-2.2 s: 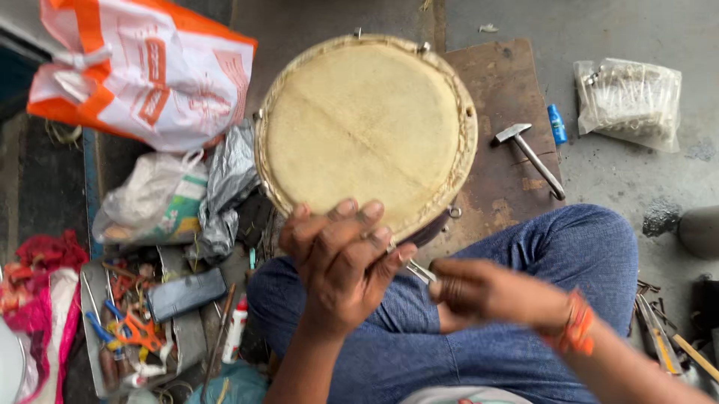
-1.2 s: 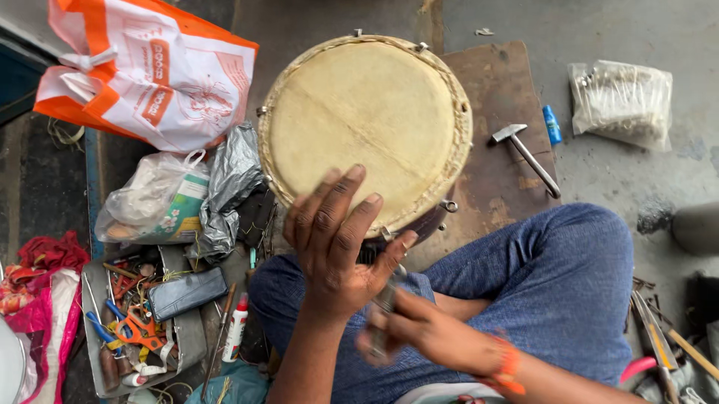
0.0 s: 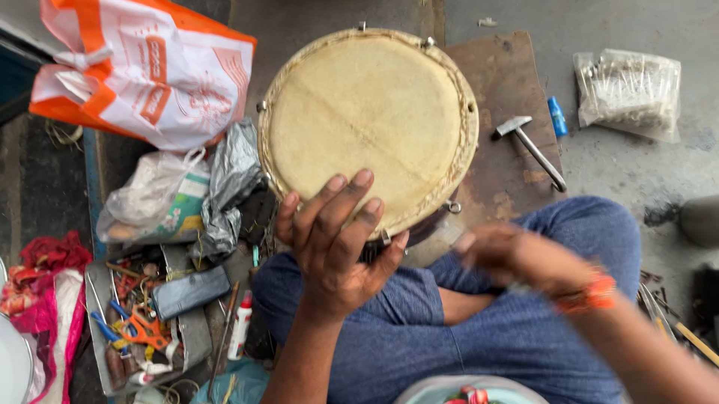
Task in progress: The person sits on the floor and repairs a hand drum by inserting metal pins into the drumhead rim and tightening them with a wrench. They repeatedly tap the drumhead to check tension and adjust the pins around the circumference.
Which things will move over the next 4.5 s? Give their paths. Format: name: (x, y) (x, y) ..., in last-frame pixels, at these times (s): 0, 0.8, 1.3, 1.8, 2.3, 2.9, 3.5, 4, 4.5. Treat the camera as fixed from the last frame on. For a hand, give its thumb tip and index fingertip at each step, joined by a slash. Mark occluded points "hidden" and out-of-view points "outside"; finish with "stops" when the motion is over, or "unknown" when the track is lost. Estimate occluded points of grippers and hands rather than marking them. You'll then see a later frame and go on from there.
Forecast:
small steel wrench: (458, 238) (424, 256) (407, 284) (389, 314) (455, 241) (474, 178) (490, 176) stops
left hand: (407, 232)/(377, 206) (407, 235)/(377, 209) (405, 235)/(375, 207) (409, 233)/(377, 207) (400, 235)/(372, 209) (468, 323)/(455, 307) (477, 353)/(484, 341) (474, 352)/(488, 343) (432, 344)/(459, 330)
right hand: (464, 252)/(457, 259) (444, 255)/(446, 276) (363, 276)/(347, 274) (389, 326)/(377, 327) (458, 247)/(463, 269) (475, 191)/(476, 185) (485, 352)/(483, 342) (495, 347)/(491, 337) (497, 340)/(485, 314)

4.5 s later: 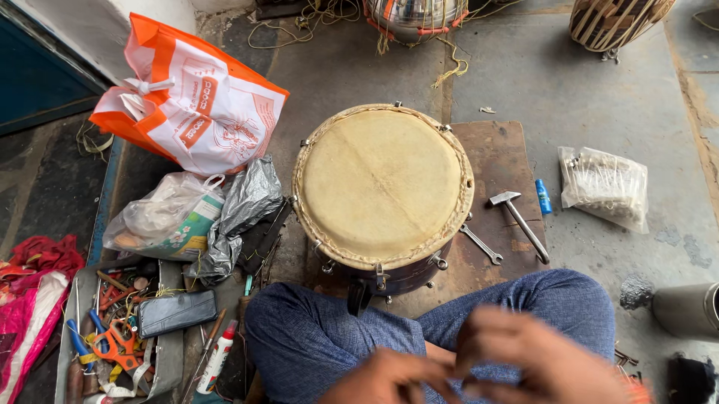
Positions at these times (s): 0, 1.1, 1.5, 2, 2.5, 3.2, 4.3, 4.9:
maroon hand drum with cream drumhead: (382, 195) (324, 205) (317, 210) (318, 215) (309, 216) (321, 218) stops
small steel hammer: (522, 223) (522, 223) (522, 223) (522, 223) (522, 223) (522, 223) (611, 238) (616, 264)
metal tension pin with nut: hidden hidden hidden hidden hidden hidden (545, 235) (559, 254)
metal tension pin with nut: hidden hidden hidden hidden (578, 163) (550, 167) stops
left hand: (416, 393)/(443, 381) (258, 179)/(254, 144) (260, 176)/(255, 145) (264, 174)/(259, 145) (273, 172)/(268, 145) (298, 164)/(268, 138) (537, 238)/(529, 240) (546, 250)/(542, 250)
right hand: (478, 391)/(468, 365) (575, 162)/(575, 161) (566, 161)/(570, 159) (566, 165)/(569, 164) (572, 140)/(574, 136) (627, 167)/(633, 161) (589, 247)/(588, 249) (611, 273)/(620, 260)

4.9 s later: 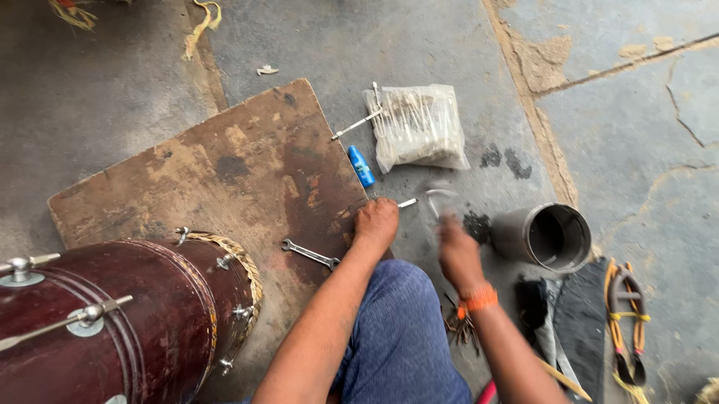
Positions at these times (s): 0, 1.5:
small steel hammer: (444, 215) (349, 352)
metal tension pin with nut: (406, 203) outside
left hand: (392, 205)/(390, 204) outside
right hand: (445, 221)/(451, 202) outside/(272, 401)

